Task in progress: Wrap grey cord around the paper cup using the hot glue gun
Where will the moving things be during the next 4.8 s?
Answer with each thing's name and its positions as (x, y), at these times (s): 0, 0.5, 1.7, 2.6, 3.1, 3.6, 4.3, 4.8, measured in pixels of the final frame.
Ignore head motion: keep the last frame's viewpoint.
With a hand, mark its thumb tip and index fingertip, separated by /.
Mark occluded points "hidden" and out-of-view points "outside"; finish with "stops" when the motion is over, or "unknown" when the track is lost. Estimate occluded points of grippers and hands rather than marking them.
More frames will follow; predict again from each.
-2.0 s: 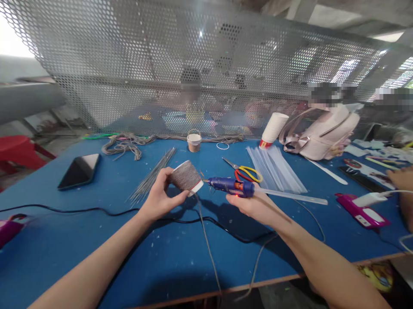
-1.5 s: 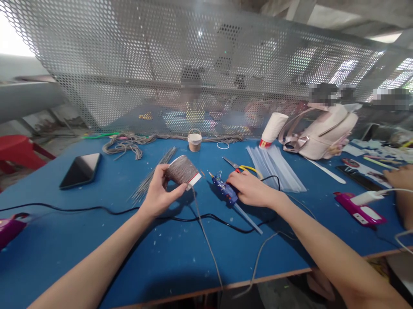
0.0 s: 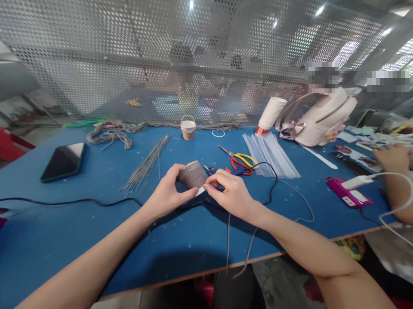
cord-wrapped paper cup: (193, 177) (194, 177) (193, 178) (197, 174) (195, 172) (197, 173) (189, 167) (186, 164)
blue hot glue gun: (227, 172) (227, 172) (227, 172) (227, 172) (227, 172) (227, 172) (227, 172) (220, 178)
long grey cord strand: (228, 232) (229, 231) (229, 230) (228, 232) (227, 232) (228, 233) (225, 245) (199, 233)
left hand: (197, 187)/(190, 175) (197, 188)/(190, 175) (188, 186)/(186, 177) (180, 172)/(187, 164) (195, 184)/(189, 165) (194, 185)/(192, 163) (192, 179)/(180, 162) (189, 176)/(177, 158)
right hand: (207, 184)/(207, 190) (209, 184)/(209, 189) (207, 185)/(211, 187) (201, 185)/(207, 175) (205, 180)/(204, 174) (202, 187)/(206, 177) (196, 211)/(193, 217) (230, 179)/(213, 173)

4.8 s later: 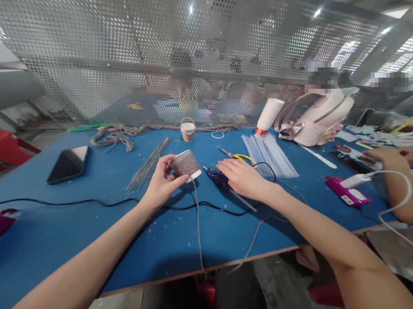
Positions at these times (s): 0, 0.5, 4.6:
long grey cord strand: (199, 232) (199, 230) (215, 248)
right hand: (229, 179)/(213, 173) (235, 179)/(222, 181) unknown

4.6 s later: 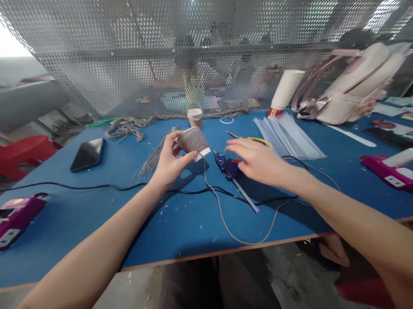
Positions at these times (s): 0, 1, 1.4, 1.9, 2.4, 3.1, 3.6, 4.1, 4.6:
cord-wrapped paper cup: (194, 142) (191, 147) (199, 153) (198, 155) (184, 138) (182, 140) (186, 150) stops
blue hot glue gun: (228, 167) (238, 163) (233, 158) (231, 168) (255, 184) (227, 154) (228, 169) (225, 172) (224, 176)
long grey cord strand: (228, 230) (222, 221) (221, 222) (221, 221) (219, 223) (225, 217) stops
left hand: (198, 155)/(186, 135) (195, 158)/(182, 142) (206, 163)/(195, 160) (207, 164)/(198, 164) (195, 146)/(183, 144) (194, 150)/(184, 146) (197, 159)/(188, 156) stops

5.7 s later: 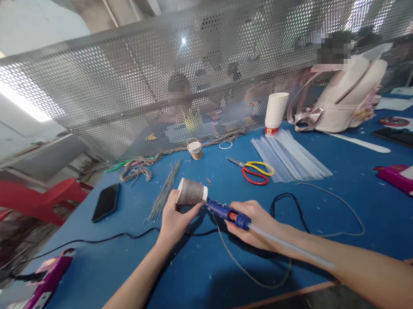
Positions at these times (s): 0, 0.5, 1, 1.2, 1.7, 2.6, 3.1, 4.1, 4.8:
cord-wrapped paper cup: (192, 192) (192, 193) (193, 195) (194, 196) (195, 199) (194, 201) (192, 201) (199, 200) (205, 208)
blue hot glue gun: (230, 215) (233, 209) (234, 210) (236, 204) (238, 202) (239, 203) (243, 194) (241, 189) (241, 189)
left hand: (200, 202)/(191, 199) (201, 203)/(193, 199) (200, 206)/(194, 200) (200, 208)/(193, 200) (200, 213)/(196, 204) (198, 215)/(197, 204) (196, 216)/(194, 205) (206, 213)/(197, 207) (212, 223)/(208, 211)
right hand: (228, 223)/(238, 223) (229, 218)/(239, 221) (232, 217)/(239, 222) (234, 214)/(242, 218) (237, 213)/(247, 215) (238, 215)/(251, 219) (243, 205)/(249, 202) (218, 220)/(218, 216) (219, 214)/(219, 220)

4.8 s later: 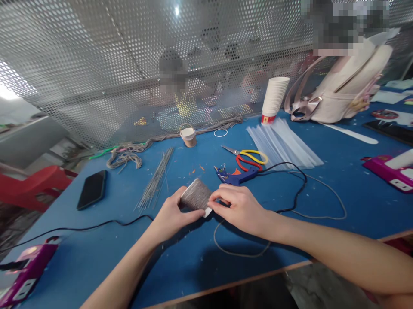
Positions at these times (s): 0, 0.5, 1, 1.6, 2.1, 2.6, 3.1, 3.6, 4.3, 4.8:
cord-wrapped paper cup: (197, 196) (197, 196) (197, 196) (198, 197) (198, 198) (197, 198) (196, 199) (194, 203) (199, 187) (198, 187)
left hand: (203, 211)/(200, 199) (202, 210)/(200, 197) (202, 211)/(200, 196) (202, 215)/(199, 201) (201, 214)/(199, 200) (200, 215)/(200, 200) (199, 217)/(200, 202) (187, 205)/(189, 202) (204, 201)/(188, 178) (200, 198)/(186, 179)
right hand: (211, 201)/(211, 207) (214, 200)/(215, 207) (215, 200)/(217, 206) (216, 201)/(217, 205) (217, 199)/(218, 204) (217, 199)/(217, 204) (216, 198)/(217, 203) (205, 212)/(202, 200) (208, 203)/(210, 188) (211, 204)/(213, 194)

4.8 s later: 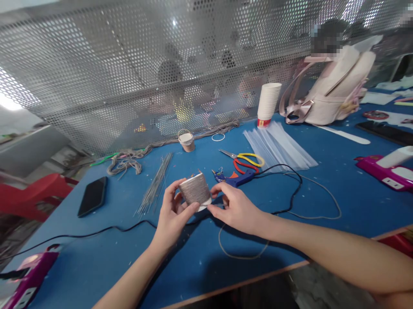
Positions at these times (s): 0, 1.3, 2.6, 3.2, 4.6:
cord-wrapped paper cup: (196, 191) (185, 190) stops
blue hot glue gun: (231, 179) (228, 186) (222, 208) stops
left hand: (197, 202)/(185, 183) (194, 202)/(173, 189) (191, 200)/(174, 193) (192, 201)/(175, 192) (191, 201)/(176, 187)
right hand: (209, 207)/(210, 197) (235, 181)/(222, 177) (220, 217)/(230, 218) stops

